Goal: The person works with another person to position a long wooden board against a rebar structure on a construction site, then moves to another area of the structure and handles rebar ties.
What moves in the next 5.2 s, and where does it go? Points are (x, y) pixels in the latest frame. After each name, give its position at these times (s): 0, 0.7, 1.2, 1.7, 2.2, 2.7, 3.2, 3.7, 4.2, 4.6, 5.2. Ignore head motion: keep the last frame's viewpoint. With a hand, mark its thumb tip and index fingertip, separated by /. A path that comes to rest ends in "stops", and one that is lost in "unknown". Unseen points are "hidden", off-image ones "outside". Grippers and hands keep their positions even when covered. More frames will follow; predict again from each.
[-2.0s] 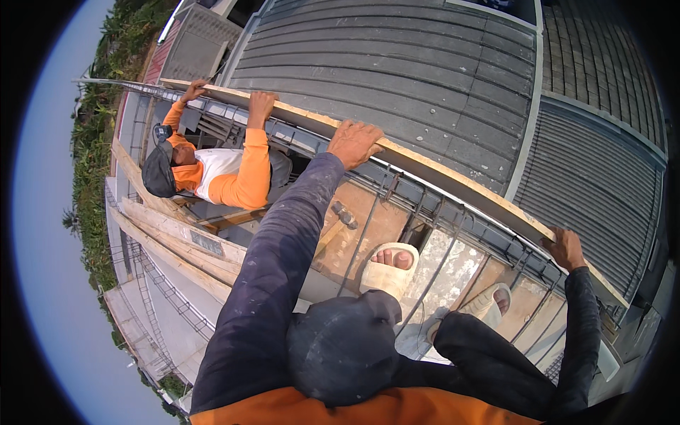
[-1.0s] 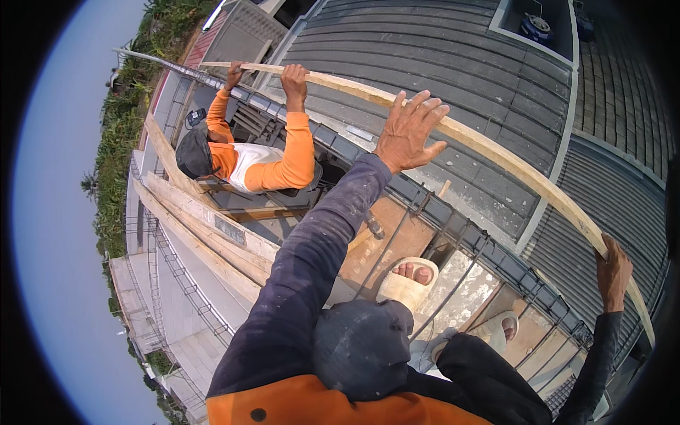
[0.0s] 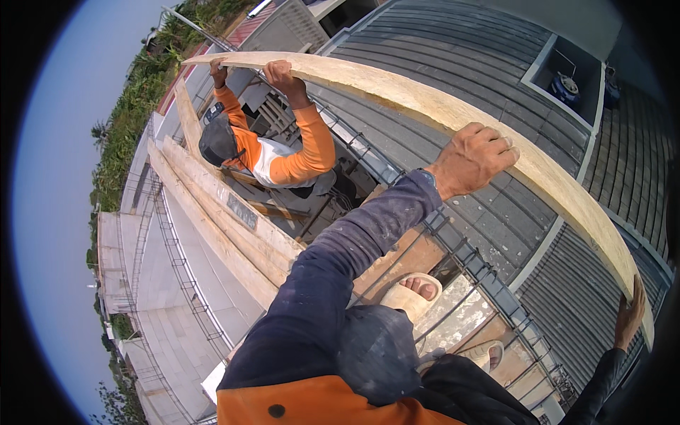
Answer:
long wooden board: (398, 93) (364, 85) (372, 90) (365, 97) (354, 74) (340, 47) (291, 110) (228, 165) (192, 205) (180, 246) (211, 236)
left hand: (501, 160)/(514, 153) (471, 166)/(497, 137) (371, 120)/(401, 100) (326, 109)/(348, 84) (287, 83)/(298, 56) (372, 154)/outside (276, 197)/(354, 133) (205, 230)/(231, 202) (184, 288)/(202, 276) (182, 330)/(196, 322) (243, 313)/(262, 314)
right hand: (628, 300)/(637, 277) (573, 224)/(571, 182) (627, 240)/(637, 216) (601, 241)/(616, 220) (633, 246)/(619, 233) unknown

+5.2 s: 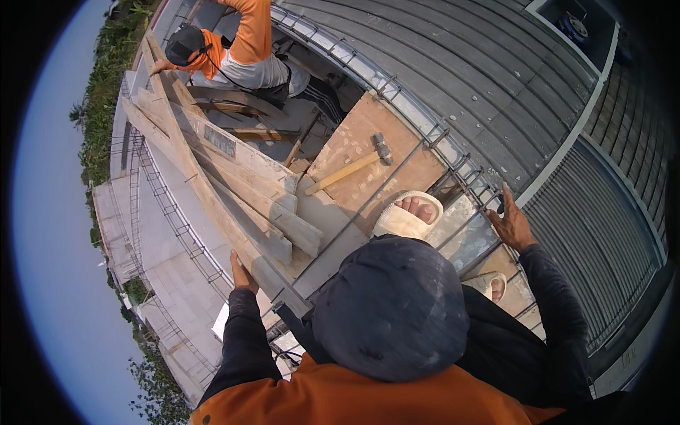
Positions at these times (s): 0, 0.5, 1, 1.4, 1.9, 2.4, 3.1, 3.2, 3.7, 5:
long wooden board: (191, 175) (198, 157) (182, 118) stops
left hand: (233, 250)/(253, 248) (250, 244)/(262, 250) (277, 178)/(262, 160) (424, 135)/(427, 105) (427, 150)/(426, 116) unknown
right hand: (490, 213)/(507, 184) (488, 214)/(506, 187) (495, 197)/(502, 199) (494, 196)/(500, 202) (494, 198)/(497, 203) (495, 196)/(499, 202) (496, 196)/(500, 200) (497, 195)/(500, 200) (495, 196)/(499, 202) (603, 289)/(594, 282)

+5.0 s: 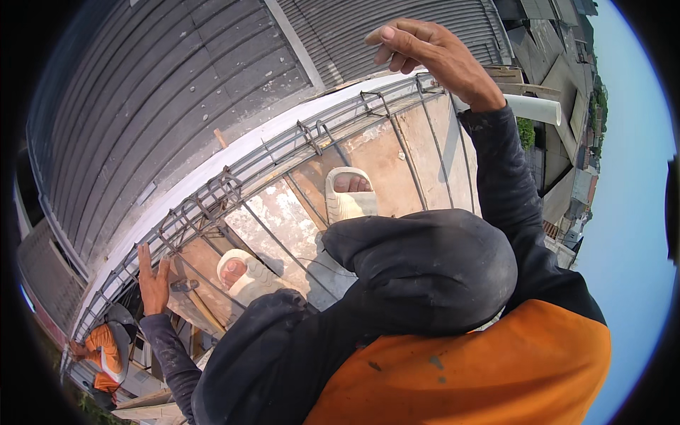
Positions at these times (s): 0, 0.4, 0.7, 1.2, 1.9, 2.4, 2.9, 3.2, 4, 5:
long metal pry bar: hidden (386, 266) (386, 266) (386, 266) (380, 278) (383, 267) (411, 310) (481, 315) (570, 201) outside
left hand: (162, 259)/(144, 245) (135, 306)/(127, 276) (253, 416)/(227, 378) unknown
right hand: (383, 43)/(372, 49) (432, 213)/(394, 227) (485, 314)/(449, 305) (436, 404)/(418, 398) (393, 270)/(397, 264) (402, 266)/(404, 257) (439, 306)/(436, 293) (545, 332)/(522, 351) (635, 350)/(621, 325) unknown

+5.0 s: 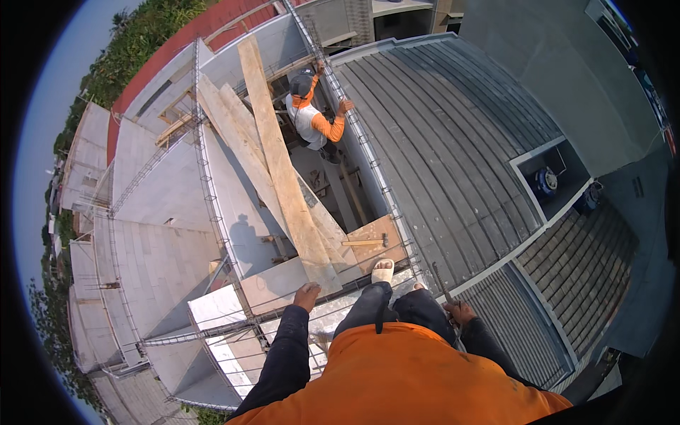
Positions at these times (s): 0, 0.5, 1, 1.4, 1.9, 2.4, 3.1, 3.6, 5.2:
long metal pry bar: (452, 306) (468, 298) (442, 253) (451, 269) (473, 288) (456, 244) (461, 311) (465, 318) (466, 311)
left hand: (318, 288)/(317, 285) (327, 334)/(327, 331) (323, 325)/(322, 321) (346, 356)/(346, 351) (338, 330)/(337, 326) (347, 346)/(345, 340) (339, 336)/(336, 332) (336, 318)/(334, 312) (347, 332)/(346, 327)
right hand: (444, 308)/(446, 308) (460, 296)/(464, 302) (440, 260)/(441, 262) (444, 276)/(447, 281) (463, 296)/(470, 297) (449, 249)/(450, 250) (455, 303)/(457, 307) (463, 322)/(464, 329) (464, 314)/(466, 321)

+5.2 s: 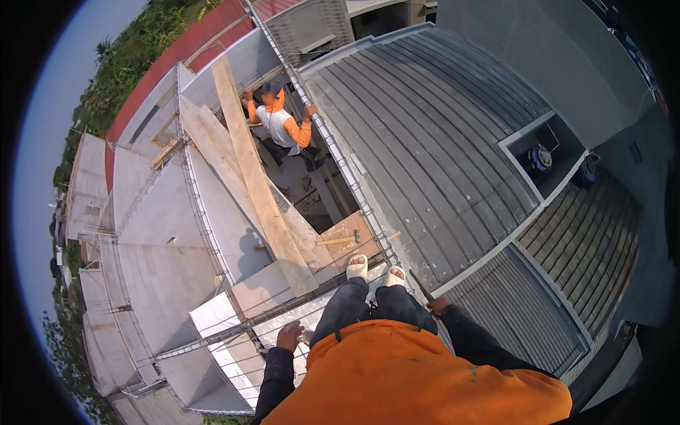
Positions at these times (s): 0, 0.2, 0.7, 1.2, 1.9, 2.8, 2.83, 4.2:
long metal pry bar: (431, 301) (431, 303) (431, 300) (428, 290) (411, 270) (399, 228) (399, 226) (395, 207)
left hand: (297, 326)/(299, 321) (298, 331)/(300, 326) (303, 334)/(304, 330) (286, 316)/(291, 312) (271, 326)/(274, 322) (259, 290)/(263, 288) (259, 290)/(264, 287) (265, 282)/(270, 285)
right hand: (426, 304)/(430, 311) (426, 305)/(431, 314) (427, 304)/(432, 312) (419, 294)/(426, 299) (400, 272)/(406, 272) (396, 234)/(399, 240) (396, 231)/(400, 237) (386, 211)/(396, 219)

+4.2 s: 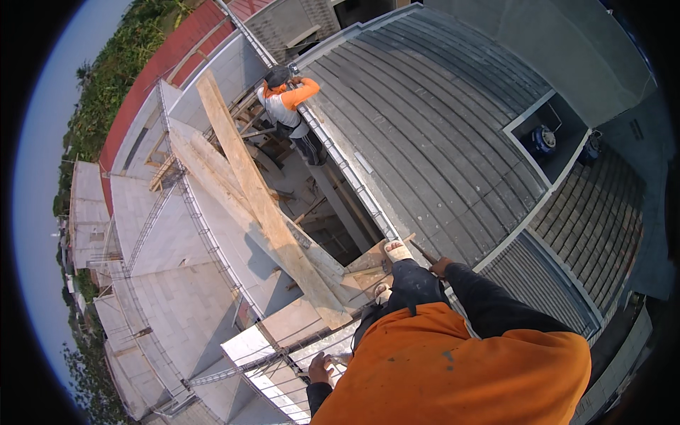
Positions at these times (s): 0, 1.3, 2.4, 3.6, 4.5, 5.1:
long metal pry bar: (436, 262) (398, 231) (398, 275) (386, 331) (384, 327) (389, 333)
left hand: (321, 355)/(324, 353) (380, 355)/(382, 351) (366, 383)/(367, 381) (367, 373)/(367, 375) (366, 371)/(366, 377) (359, 390)/(361, 392)
right hand: (428, 269)/(436, 274) (401, 232)/(407, 228) (402, 281)/(412, 277) (385, 339)/(394, 338) (382, 339)/(392, 341) (390, 341)/(399, 340)

